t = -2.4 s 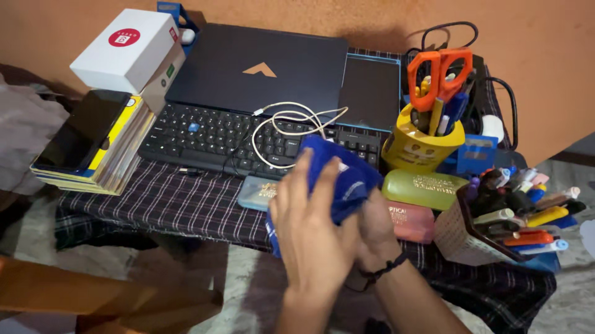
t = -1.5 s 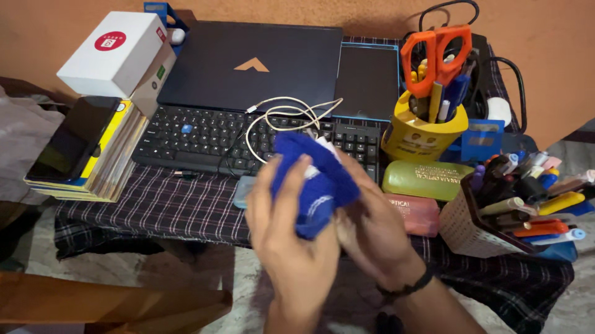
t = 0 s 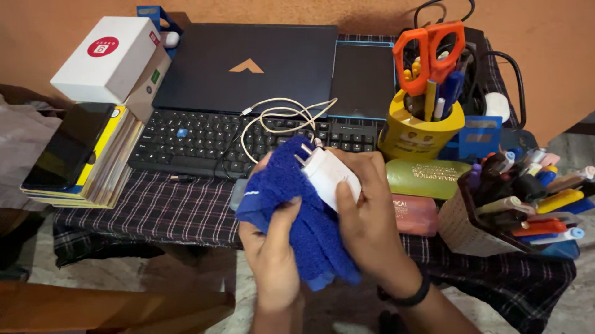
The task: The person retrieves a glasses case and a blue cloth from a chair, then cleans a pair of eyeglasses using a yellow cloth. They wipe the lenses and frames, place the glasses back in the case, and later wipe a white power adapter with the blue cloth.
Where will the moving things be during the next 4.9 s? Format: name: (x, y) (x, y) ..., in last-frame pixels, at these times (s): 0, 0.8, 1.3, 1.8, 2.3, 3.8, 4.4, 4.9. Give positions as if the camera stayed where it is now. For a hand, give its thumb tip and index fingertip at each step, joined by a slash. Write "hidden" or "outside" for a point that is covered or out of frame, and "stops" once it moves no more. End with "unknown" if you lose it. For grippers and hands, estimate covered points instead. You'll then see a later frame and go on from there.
blue cloth: (296, 212) (303, 204) (318, 193) (304, 200) (318, 211) (352, 225) (297, 219) (306, 211)
white power adapter: (331, 176) (326, 179) (340, 156) (326, 165) (339, 164) (356, 162) (329, 191) (339, 187)
left hand: (294, 199)/(276, 159) (318, 211)/(301, 170) (330, 209)/(314, 162) (315, 204)/(297, 169) (327, 219)/(319, 184) (362, 237)/(347, 198) (304, 207)/(287, 169) (323, 218)/(306, 175)
right hand: (339, 178)/(332, 153) (337, 178)/(323, 178) (347, 171)/(343, 144) (326, 183)/(333, 153) (343, 174)/(347, 145) (360, 166)/(351, 139) (355, 176)/(332, 147) (353, 185)/(332, 164)

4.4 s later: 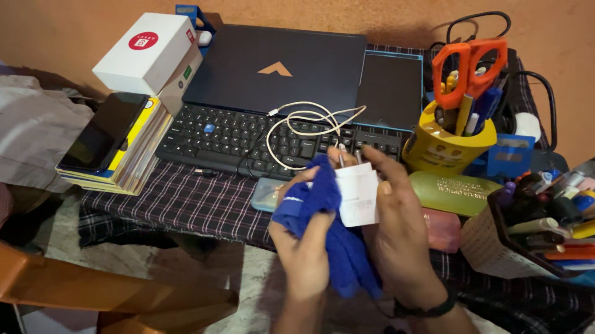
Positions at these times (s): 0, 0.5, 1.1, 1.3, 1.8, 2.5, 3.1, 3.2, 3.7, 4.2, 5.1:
blue cloth: (324, 218) (335, 210) (356, 217) (396, 226) (386, 225) (326, 216) (380, 208) (380, 208) (377, 216) (370, 221) (375, 225)
white power adapter: (357, 194) (365, 191) (385, 181) (391, 174) (402, 180) (367, 188) (400, 178) (399, 179) (396, 179) (410, 196) (411, 197)
left hand: (331, 207)/(317, 170) (351, 219)/(337, 176) (362, 237)/(358, 188) (394, 265)/(391, 209) (385, 271)/(387, 204) (330, 210)/(310, 164) (398, 246)/(378, 175) (398, 241)/(379, 175) (397, 242)/(376, 187) (376, 244)/(371, 187) (395, 239)/(375, 193)
right hand: (385, 180)/(362, 152) (380, 190)/(359, 168) (396, 173)/(350, 161) (411, 165)/(357, 148) (422, 170)/(364, 152) (385, 176)/(358, 165) (422, 163)/(385, 168) (422, 164)/(398, 172) (429, 165)/(393, 165) (433, 164)/(409, 184) (463, 177)/(418, 185)

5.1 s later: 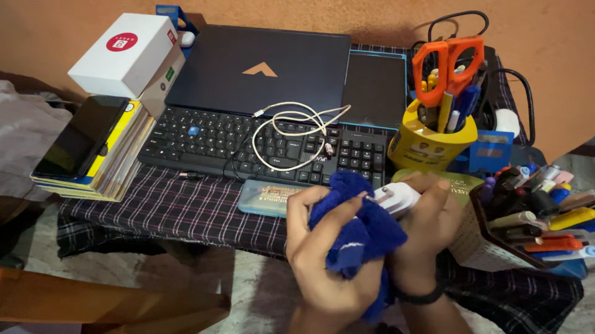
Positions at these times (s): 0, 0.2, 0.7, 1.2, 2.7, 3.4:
blue cloth: (359, 230) (361, 225) (360, 228) (365, 244) (381, 241) (391, 226)
white power adapter: (396, 199) (389, 187) (385, 191) (393, 202) (407, 190) (389, 169)
left hand: (379, 243)/(358, 197) (383, 239)/(358, 195) (385, 253)/(360, 195) (388, 263)/(366, 217) (399, 264)/(393, 210) (397, 248)/(369, 184)
right hand: (446, 177)/(403, 186) (428, 177)/(399, 182) (427, 178)/(383, 184) (424, 168)/(384, 196) (431, 168)/(409, 172) (407, 164)/(385, 163)

